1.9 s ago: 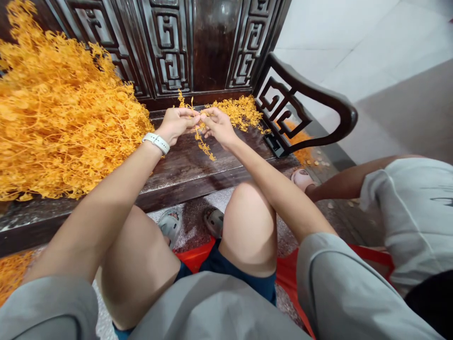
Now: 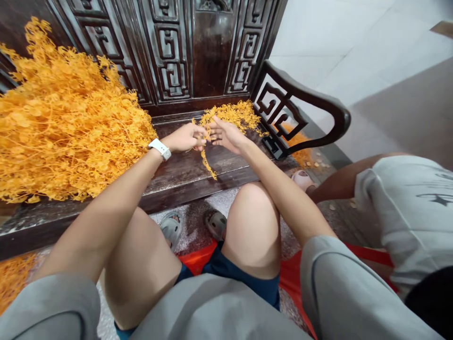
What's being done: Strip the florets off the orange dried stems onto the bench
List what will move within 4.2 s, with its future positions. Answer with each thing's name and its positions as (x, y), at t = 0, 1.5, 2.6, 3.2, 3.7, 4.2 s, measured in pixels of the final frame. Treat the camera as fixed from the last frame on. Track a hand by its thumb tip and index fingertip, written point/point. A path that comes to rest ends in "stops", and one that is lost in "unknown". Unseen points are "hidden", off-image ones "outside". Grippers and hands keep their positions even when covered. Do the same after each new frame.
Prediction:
orange dried flower stem: (203, 148) (207, 118) (194, 113) (193, 133) (185, 132) (194, 132)
left hand: (206, 144)/(208, 142) (204, 122)/(201, 115) (195, 99)/(194, 110) (197, 98)/(198, 120) (184, 92)/(193, 124) (210, 128)/(204, 129)
right hand: (208, 116)/(208, 126) (211, 113)/(212, 116) (213, 106)/(212, 111) (200, 127)/(204, 131) (195, 134)/(199, 137) (201, 117)/(209, 127)

